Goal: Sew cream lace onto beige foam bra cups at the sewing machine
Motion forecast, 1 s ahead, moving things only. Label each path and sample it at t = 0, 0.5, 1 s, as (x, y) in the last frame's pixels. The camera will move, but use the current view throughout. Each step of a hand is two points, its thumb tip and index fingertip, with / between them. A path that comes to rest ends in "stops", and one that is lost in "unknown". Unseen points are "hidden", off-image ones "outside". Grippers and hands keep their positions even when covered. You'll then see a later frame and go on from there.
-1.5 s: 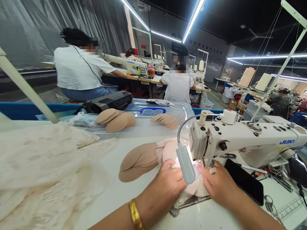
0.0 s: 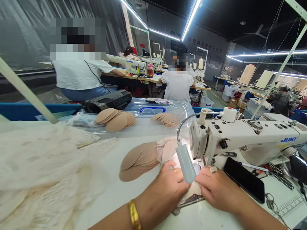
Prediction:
lace-covered beige bra cup: (188, 179) (171, 148) (162, 164)
left hand: (182, 182)/(186, 193) (166, 157)/(175, 161) (187, 175)/(192, 185)

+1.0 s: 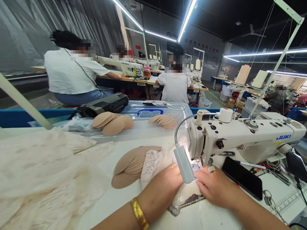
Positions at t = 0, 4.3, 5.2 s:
black thread snips: hidden (196, 223) (215, 205)
right hand: (200, 182)/(200, 187) (198, 220)/(196, 217) (218, 197)/(217, 195)

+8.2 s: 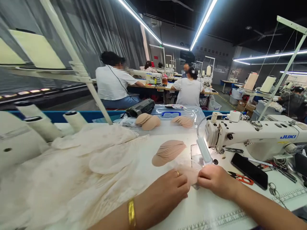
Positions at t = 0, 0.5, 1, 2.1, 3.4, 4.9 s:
cream lace piece: (189, 174) (201, 168) (201, 167) (199, 161) (185, 196) (193, 198)
beige foam bra cup: (191, 176) (201, 171) (201, 170) (203, 170) (190, 199) (199, 195)
left hand: (183, 188)/(183, 193) (191, 172)/(197, 179) (196, 172)/(198, 179) (203, 162)/(206, 164) unknown
right hand: (200, 177)/(199, 182) (211, 172)/(205, 176) (212, 171)/(204, 175) (216, 170)/(212, 172) (196, 211)/(196, 194) (205, 200)/(209, 175)

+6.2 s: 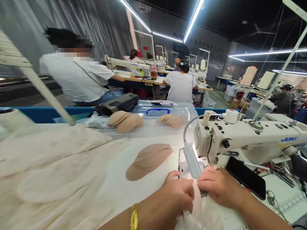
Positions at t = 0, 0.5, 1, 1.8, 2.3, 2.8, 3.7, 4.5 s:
cream lace piece: (199, 208) (204, 201) (204, 201) (195, 193) (194, 186) (192, 185) (193, 183) (195, 178)
beige foam bra cup: (197, 198) (200, 189) (199, 189) (196, 181) (195, 175) (193, 182) (194, 185) (195, 181)
left hand: (180, 218)/(188, 219) (186, 207)/(196, 207) (183, 205)/(194, 211) (180, 191)/(188, 193) (184, 180)/(189, 185) (180, 190)/(191, 182) (182, 190)/(193, 189) (182, 177)/(193, 180)
right hand: (205, 181)/(196, 192) (208, 175)/(198, 180) (209, 175)/(204, 182) (212, 180)/(207, 187) (214, 170)/(208, 174) (203, 187)/(199, 181) (204, 180)/(199, 183) (206, 172)/(204, 176)

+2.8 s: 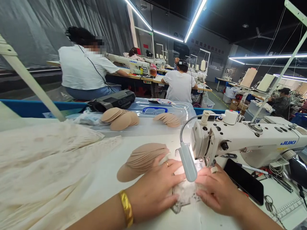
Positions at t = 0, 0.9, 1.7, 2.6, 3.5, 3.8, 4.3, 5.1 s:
cream lace piece: (187, 188) (189, 186) (191, 181) (189, 177) (186, 170) (183, 163) (181, 156) (181, 156)
beige foam bra cup: (189, 186) (190, 189) (191, 184) (189, 178) (186, 170) (182, 159) (181, 157) (181, 157)
left hand: (175, 193)/(186, 185) (177, 193)/(188, 193) (177, 180)/(189, 183) (178, 179)/(187, 184) (186, 189)/(184, 192) (184, 177)/(183, 183) outside/(144, 229) outside
right hand: (199, 191)/(195, 185) (201, 183)/(195, 186) (203, 175)/(201, 179) (208, 172)/(202, 172) (203, 184)/(199, 191) (203, 178)/(201, 184) (204, 184)/(196, 184) outside/(158, 206)

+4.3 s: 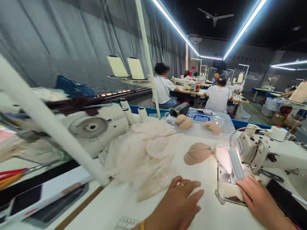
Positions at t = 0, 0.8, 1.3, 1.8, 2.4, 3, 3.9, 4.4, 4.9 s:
cream lace piece: hidden outside (198, 224) (210, 222) outside (212, 226) (205, 200) (205, 197) (204, 194)
beige foam bra cup: hidden hidden hidden hidden hidden hidden (187, 122) (184, 123) (176, 131)
left hand: (196, 205)/(202, 195) (202, 226)/outside outside (187, 209)/(196, 190) (220, 227)/(216, 204) (210, 202)/(193, 201) (189, 125)/(187, 119) (187, 116)/(186, 114) (179, 119)/(183, 114)
right hand: (242, 188)/(234, 185) (220, 220)/(214, 182) outside (237, 220)/(238, 227) (226, 200)/(223, 195) (226, 201)/(225, 201) (217, 183)/(219, 193) unknown

